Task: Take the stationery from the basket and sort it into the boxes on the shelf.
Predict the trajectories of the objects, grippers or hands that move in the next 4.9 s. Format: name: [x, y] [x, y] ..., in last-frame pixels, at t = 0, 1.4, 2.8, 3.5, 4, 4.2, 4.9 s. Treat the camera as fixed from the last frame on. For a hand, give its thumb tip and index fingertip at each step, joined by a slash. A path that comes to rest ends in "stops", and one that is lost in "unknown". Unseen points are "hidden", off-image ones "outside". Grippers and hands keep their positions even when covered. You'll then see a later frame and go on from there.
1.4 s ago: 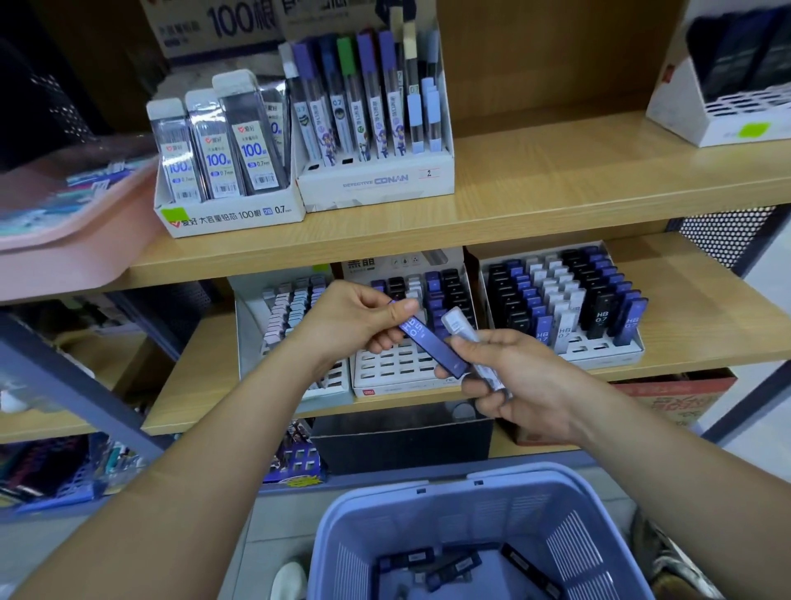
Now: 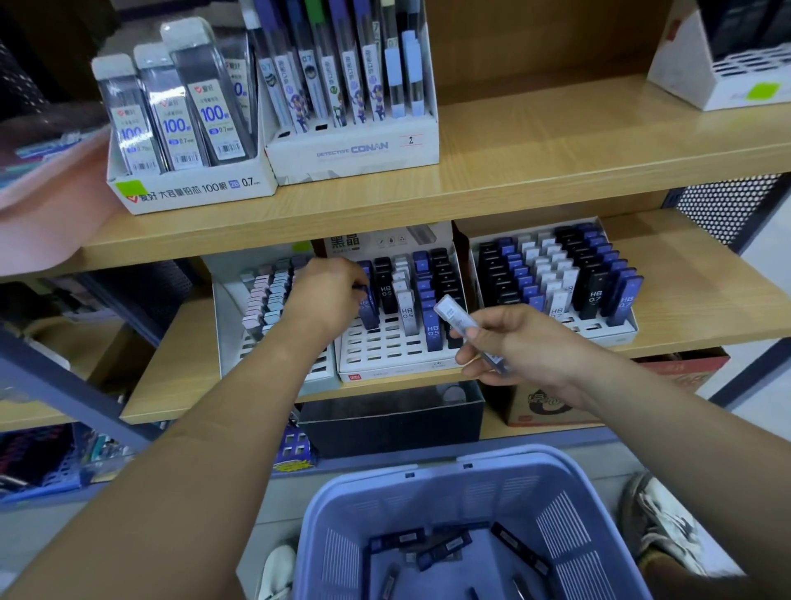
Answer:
white pencil lead case: [470, 333] [416, 331] [404, 319] stops
left hand: [358, 284]/[364, 278] [396, 301]/[390, 303] [396, 289]/[398, 284] [400, 320]/[407, 273] [396, 468]/[423, 458] outside [442, 577]/[432, 523]
right hand: [464, 330]/[449, 333] [448, 337]/[437, 346] [461, 380]/[457, 356] [460, 383]/[456, 356] [538, 496]/[515, 480] [530, 590]/[519, 568] [504, 575]/[495, 557]

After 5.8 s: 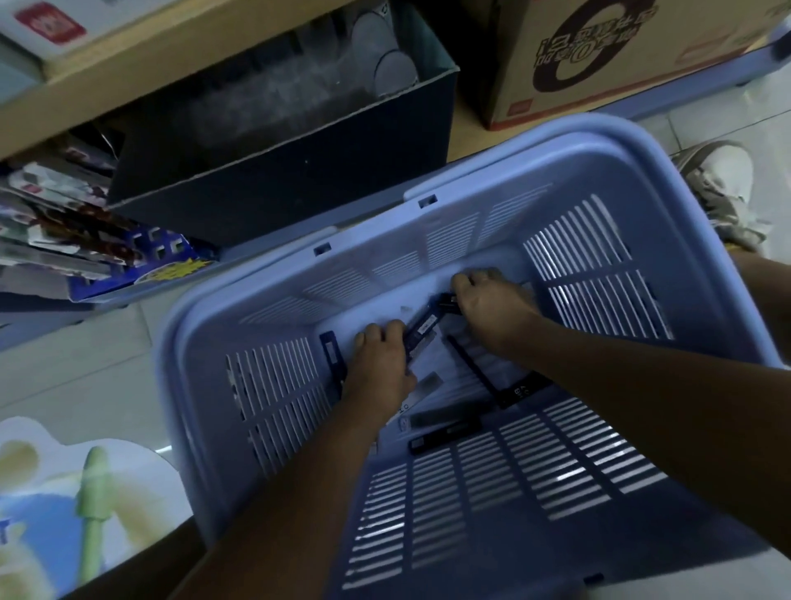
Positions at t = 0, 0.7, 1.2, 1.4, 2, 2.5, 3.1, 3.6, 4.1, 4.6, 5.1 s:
bunch of pencil lead cases: [442, 308] [466, 348] [477, 337] [482, 357] hidden hidden hidden hidden hidden hidden hidden
blue pencil lead case: hidden [457, 418] [427, 408] [374, 367] hidden hidden hidden outside hidden hidden hidden
left hand: [409, 371]/[399, 330] [477, 363]/[460, 335] [427, 319]/[417, 332] [340, 252]/[335, 312] unknown
right hand: [476, 309]/[463, 282] [430, 325]/[426, 334] [448, 302]/[442, 317] [417, 321]/[436, 338] unknown

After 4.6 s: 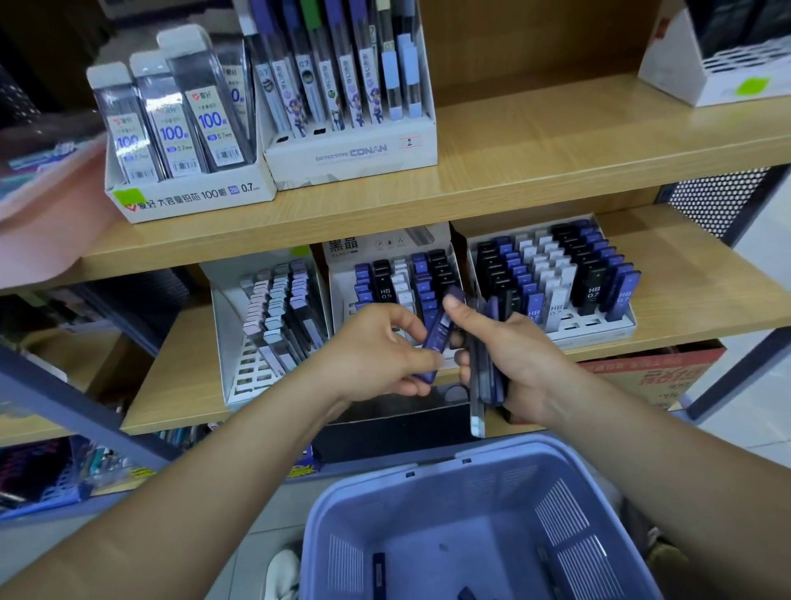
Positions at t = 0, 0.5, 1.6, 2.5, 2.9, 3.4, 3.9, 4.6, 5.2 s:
bunch of pencil lead cases: [486, 359] [493, 358] [488, 395] [497, 385] [490, 358] [498, 345] [516, 367] [429, 393] [397, 393]
blue pencil lead case: [438, 336] [437, 343] [372, 334] [367, 330] stops
clear lead case with pale blue cap: [476, 386] [483, 385] [488, 427] [493, 414] [477, 382] [462, 348] [432, 346] [244, 357] [219, 318]
left hand: [448, 359]/[432, 341] [428, 364]/[437, 292] [367, 330]/[370, 309] [353, 315]/[362, 300] [422, 315]/[414, 324] [468, 353]/[460, 346] [383, 334]/[399, 320] [209, 325]/[222, 326] [195, 316]/[197, 300]
right hand: [439, 303]/[443, 325] [435, 327]/[428, 325] [428, 355]/[430, 378] [447, 340]/[454, 359] [465, 303]/[462, 324] [479, 297]/[463, 309] [454, 347]/[458, 346] [378, 361]/[380, 377] [347, 368]/[347, 374]

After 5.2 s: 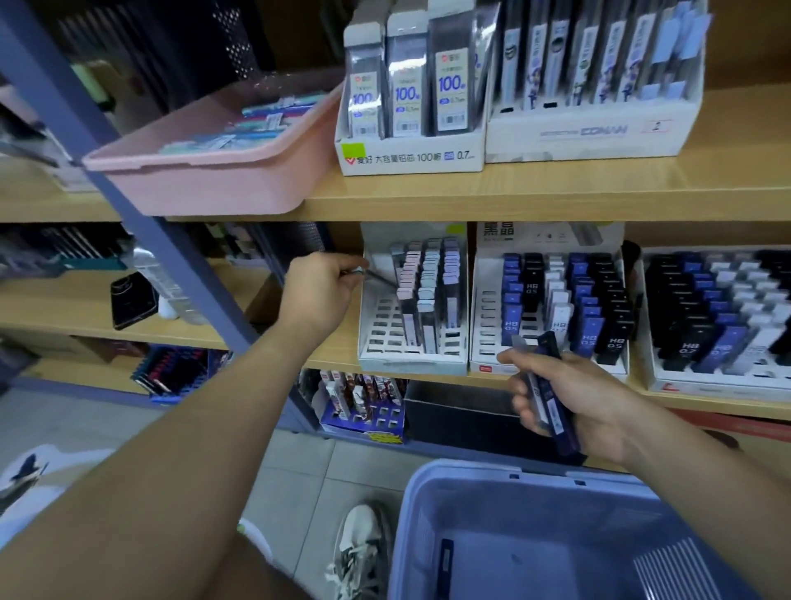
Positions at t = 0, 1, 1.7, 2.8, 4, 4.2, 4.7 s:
bunch of pencil lead cases: [548, 393] [524, 375] [532, 376] [536, 385] [591, 422] [618, 422] outside
white pencil lead case: hidden hidden hidden [508, 361] [522, 371] [531, 342] [640, 335]
blue pencil lead case: hidden hidden hidden hidden hidden [603, 421] outside
black pencil lead case: hidden hidden hidden hidden hidden [633, 420] outside
left hand: [359, 271]/[361, 257] [365, 261]/[381, 254] [369, 261]/[387, 251] [377, 271]/[402, 273] [533, 373]/[537, 317] [535, 323]/[528, 301] [635, 313]/[651, 299]
right hand: [500, 354]/[491, 360] [475, 337]/[460, 346] [481, 339]/[463, 343] [486, 340]/[468, 332] [548, 413]/[531, 387] [573, 403]/[563, 397] [771, 413]/[754, 407]

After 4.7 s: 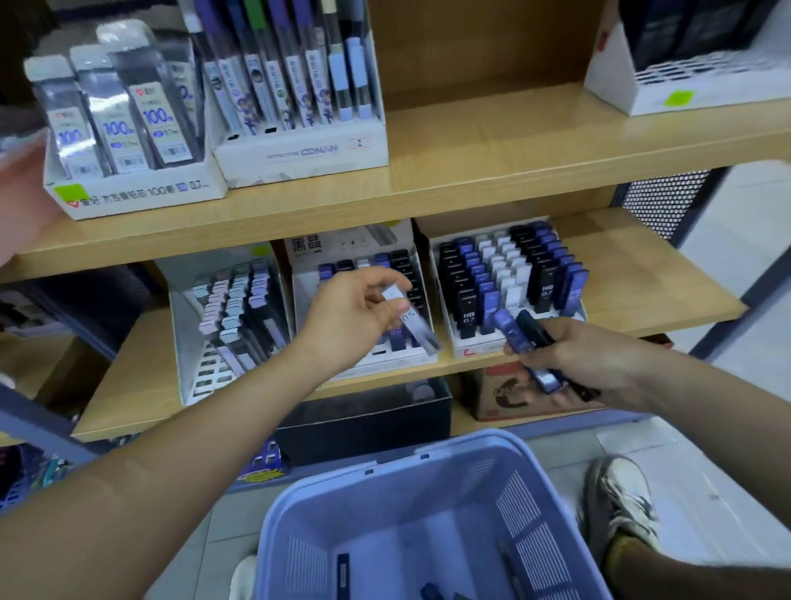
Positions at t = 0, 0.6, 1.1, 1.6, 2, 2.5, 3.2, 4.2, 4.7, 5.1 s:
white pencil lead case: [371, 322] [371, 322] [371, 322] [371, 322] [371, 322] [392, 289] [532, 292] stops
bunch of pencil lead cases: [539, 353] [549, 337] [512, 348] [411, 314] [439, 308] [496, 356] [641, 321] [562, 322] [503, 342] [482, 339]
white pencil lead case: [410, 319] [504, 353] [363, 334] [379, 331] [417, 318] [487, 379] [613, 339] [520, 343] [354, 317] [369, 324]
blue pencil lead case: [525, 350] [536, 333] [500, 346] [401, 312] [436, 302] [493, 354] [634, 314] [550, 319] [490, 339] [469, 336]
black pencil lead case: [548, 349] [561, 333] [525, 351] [425, 313] [458, 303] [512, 345] [662, 313] [579, 320] [520, 344] [497, 341]
left hand: [403, 301]/[411, 287] [488, 340]/[486, 318] [356, 306]/[365, 308] [360, 311]/[366, 300] [370, 316]/[370, 298] [379, 263]/[384, 244] [536, 268]/[535, 260] [512, 324]/[511, 321] [349, 305]/[353, 301] [360, 309]/[365, 309]
right hand: [514, 356]/[504, 355] [530, 373]/[530, 363] [495, 358]/[479, 350] [388, 342]/[395, 339] [422, 332]/[431, 327] [499, 388]/[509, 388] [627, 351]/[656, 349] [530, 350]/[541, 350] [480, 341]/[470, 344] [458, 339]/[449, 348]

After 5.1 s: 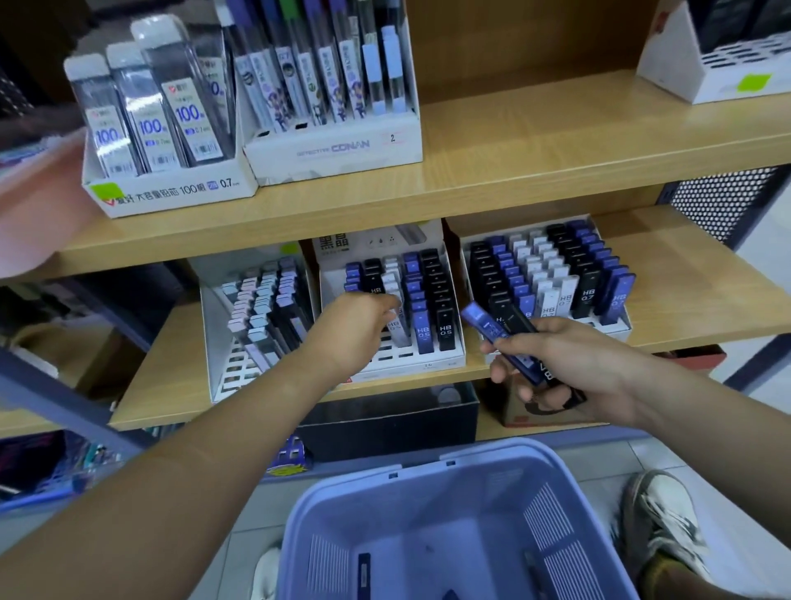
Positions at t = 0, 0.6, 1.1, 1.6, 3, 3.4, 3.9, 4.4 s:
bunch of pencil lead cases: [517, 346] [503, 354] [510, 376] [457, 374] hidden hidden hidden hidden
blue pencil lead case: [503, 343] [473, 343] [432, 332] [355, 331] hidden hidden hidden hidden
black pencil lead case: [534, 349] [516, 359] [510, 376] [457, 374] [440, 357] [406, 337] [355, 330] [444, 319]
blue HB 0.7 pencil lead case: hidden hidden hidden hidden [415, 353] [434, 365] [460, 387] [574, 375]
left hand: [387, 310]/[392, 310] [442, 332]/[459, 296] [402, 298]/[414, 297] [350, 305]/[353, 291] [412, 309]/[416, 322] [381, 301]/[382, 300] [351, 310]/[351, 301] [431, 308]/[437, 292]
right hand: [491, 345]/[480, 354] [466, 347]/[444, 355] [446, 335]/[441, 355] [457, 375]/[461, 364] [423, 346]/[407, 346] [428, 368]/[422, 357] [473, 410]/[448, 387] [570, 387]/[548, 370]

